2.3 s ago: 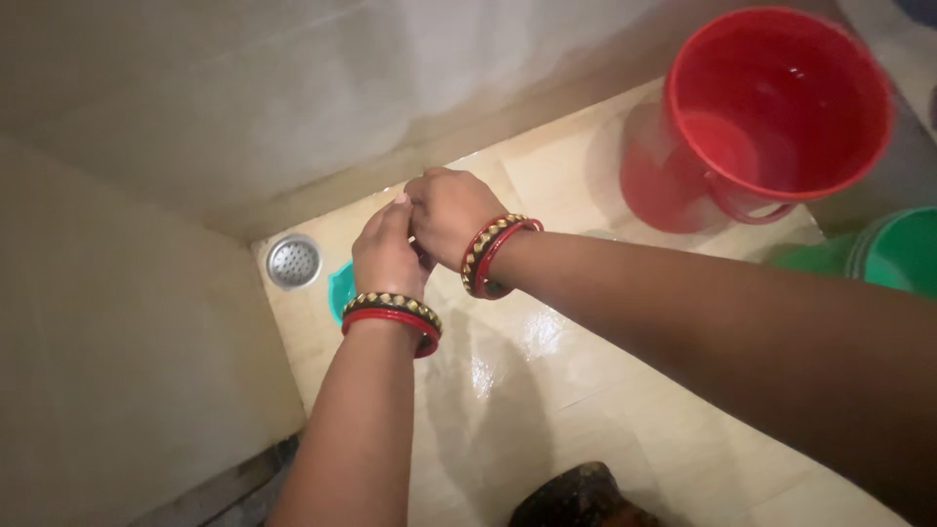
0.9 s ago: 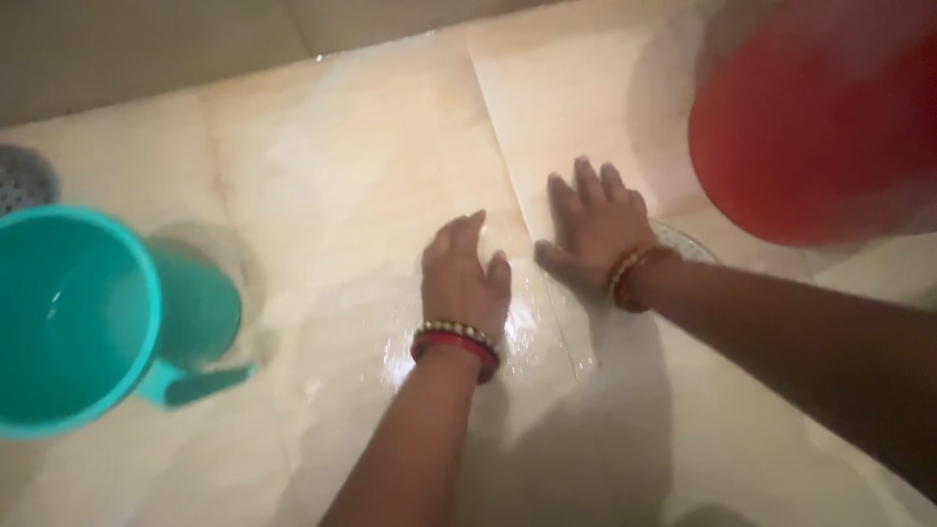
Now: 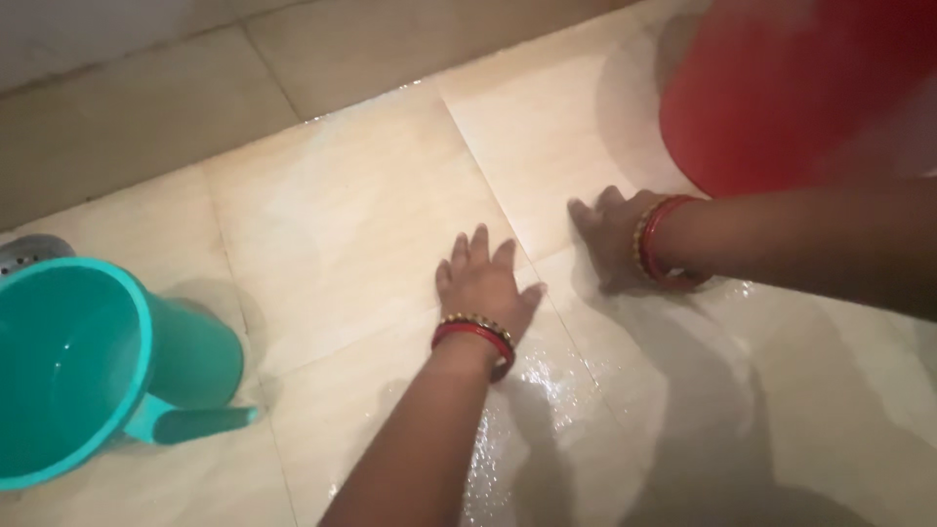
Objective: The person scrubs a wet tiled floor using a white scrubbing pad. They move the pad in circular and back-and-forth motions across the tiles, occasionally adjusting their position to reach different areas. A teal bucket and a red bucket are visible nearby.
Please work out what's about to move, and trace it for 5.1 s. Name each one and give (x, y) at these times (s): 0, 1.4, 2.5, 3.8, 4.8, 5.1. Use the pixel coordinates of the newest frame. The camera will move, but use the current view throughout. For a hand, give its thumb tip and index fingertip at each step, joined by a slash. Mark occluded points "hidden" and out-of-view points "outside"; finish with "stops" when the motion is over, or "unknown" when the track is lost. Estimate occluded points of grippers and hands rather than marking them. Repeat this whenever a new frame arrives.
pale oval scrubbing pad: hidden (453, 296) (387, 106) (381, 97) (274, 161) (380, 104)
left hand: (541, 288)/(506, 242) (389, 264)/(383, 226) (403, 233)/(373, 202) (382, 202)/(302, 187) (381, 202)/(272, 202) (368, 209)/(272, 185)
right hand: (607, 274)/(580, 206) (474, 326)/(437, 268) (414, 148)/(375, 105) (399, 137)/(369, 101) (289, 204)/(252, 170) (417, 148)/(371, 110)

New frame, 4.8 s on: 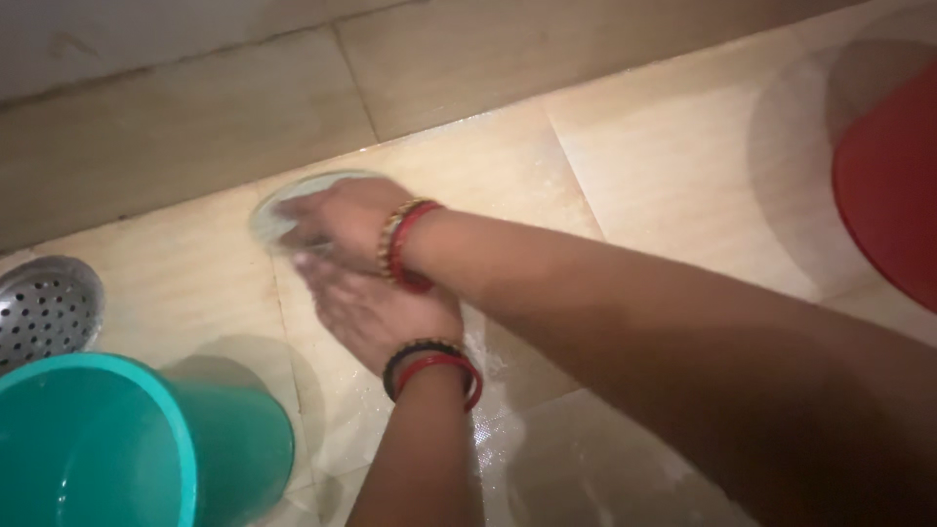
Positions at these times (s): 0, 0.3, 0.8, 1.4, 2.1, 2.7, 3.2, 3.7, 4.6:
pale oval scrubbing pad: (310, 209) (432, 148) (319, 267) (351, 248) (447, 410) outside (450, 355) (504, 389) (494, 292)
left hand: (423, 255)/(304, 252) (409, 263)/(306, 235) (327, 291)/(251, 272) (391, 319)/(327, 268) (455, 505)/(407, 420) outside (467, 426)/(459, 390) (461, 452)/(484, 427) (491, 339)/(492, 312)
right hand: (321, 251)/(285, 212) (466, 195)/(419, 153) (341, 305)/(297, 293) (394, 283)/(346, 264) (456, 454)/(423, 414) outside (512, 391)/(474, 354) (536, 428)/(555, 412) (533, 355)/(501, 303)

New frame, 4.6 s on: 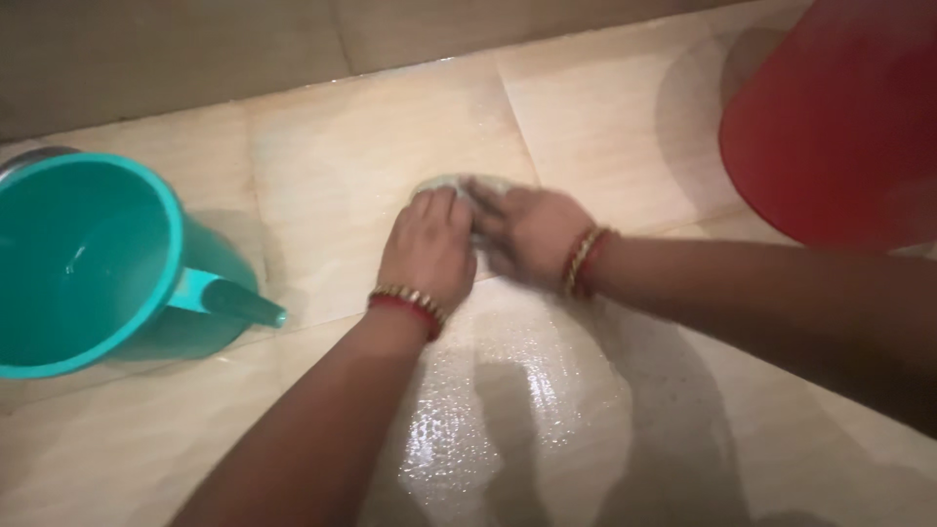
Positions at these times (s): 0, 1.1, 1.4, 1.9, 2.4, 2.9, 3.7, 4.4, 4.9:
pale oval scrubbing pad: (463, 202) (468, 318) (442, 221) (408, 434) (465, 295) (460, 346) (446, 275) (447, 262) (524, 107)
left hand: (458, 243)/(461, 222) (442, 369)/(433, 354) (423, 221)/(421, 214) (426, 322)/(433, 315) (445, 268)/(432, 247) (454, 302)/(430, 304) (428, 278)/(418, 257) (431, 253)/(408, 216) (465, 209)/(424, 170)
right hand: (493, 259)/(468, 212) (494, 361)/(456, 335) (456, 265)/(430, 238) (416, 465)/(399, 430) (485, 361)/(465, 307) (497, 429)/(471, 385) (475, 326)/(462, 286) (466, 321)/(453, 267) (521, 159)/(511, 117)

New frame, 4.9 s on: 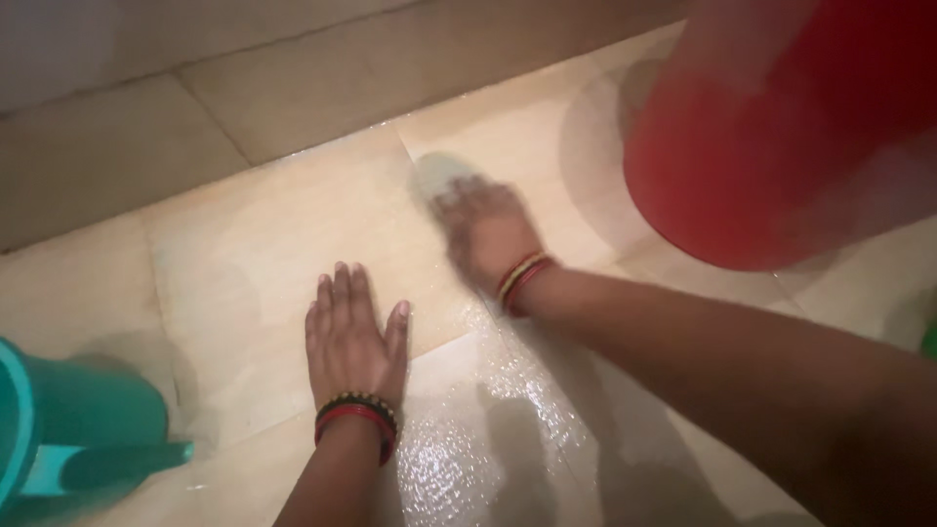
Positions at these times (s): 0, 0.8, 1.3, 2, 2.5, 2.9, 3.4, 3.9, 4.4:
pale oval scrubbing pad: (445, 187) (324, 237) (484, 100) (423, 132) (232, 216) (388, 122) (184, 231) (408, 132) (266, 282)
left hand: (397, 301)/(349, 264) (341, 270)/(308, 241) (365, 269)/(333, 248) (362, 268)/(309, 238) (355, 273)/(280, 241) (350, 282)/(285, 233) (340, 272)/(250, 253) (332, 278)/(251, 240) (307, 335)/(266, 300)
right hand: (450, 239)/(433, 198) (367, 274)/(341, 245) (485, 147)/(469, 110) (454, 181)/(425, 150) (295, 237)/(248, 229) (415, 146)/(397, 134) (249, 249)/(219, 242) (443, 169)/(415, 140) (308, 328)/(281, 313)

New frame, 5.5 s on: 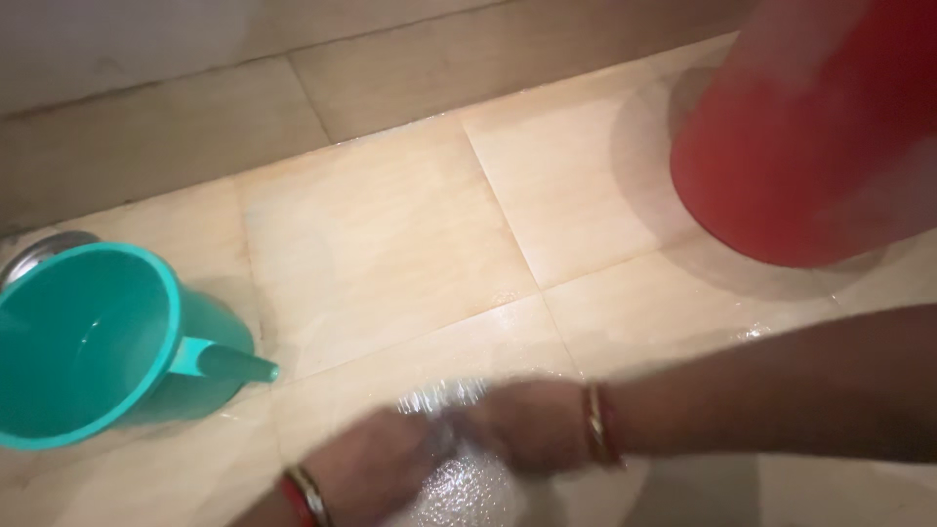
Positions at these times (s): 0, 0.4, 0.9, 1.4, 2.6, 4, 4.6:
pale oval scrubbing pad: (447, 419) (411, 267) (428, 490) (413, 353) (415, 362) outside (418, 346)
left hand: (428, 446)/(437, 438) (387, 318)/(409, 283) outside/(394, 525) (420, 409)/(427, 388) (394, 424)/(401, 384) (245, 441)/(248, 441) (400, 375)/(374, 342)
right hand: (490, 428)/(464, 412) (458, 289)/(416, 277) (451, 519)/(426, 509) (455, 390)/(435, 357) (469, 411)/(403, 379) outside (464, 369)/(425, 343)

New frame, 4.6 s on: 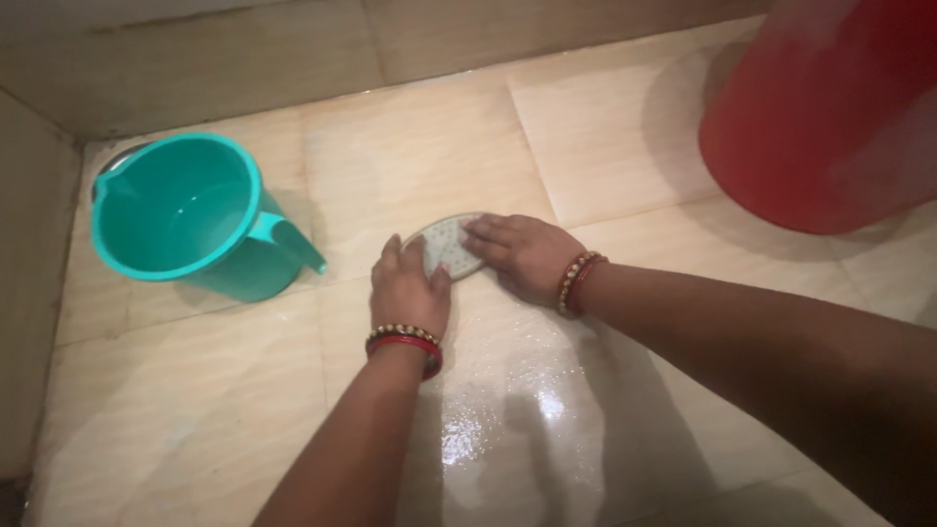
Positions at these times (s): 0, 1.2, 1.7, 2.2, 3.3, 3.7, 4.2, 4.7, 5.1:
pale oval scrubbing pad: (452, 246) (538, 250) (449, 273) (481, 244) (448, 293) (440, 249) (485, 245) (444, 241) (532, 202)
left hand: (434, 269)/(414, 240) (488, 274)/(464, 253) (442, 290)/(423, 255) (479, 258)/(452, 235) (419, 259)/(414, 246) (431, 257)/(418, 234) (456, 256)/(433, 241) (420, 270)/(406, 241) (528, 235)/(502, 210)
right hand: (491, 272)/(459, 244) (532, 285)/(549, 255) (447, 296)/(469, 272) (489, 271)/(486, 243) (465, 336)/(448, 302) (475, 275)/(457, 247) (503, 278)/(501, 253) (483, 274)/(468, 249) (552, 240)/(552, 217)

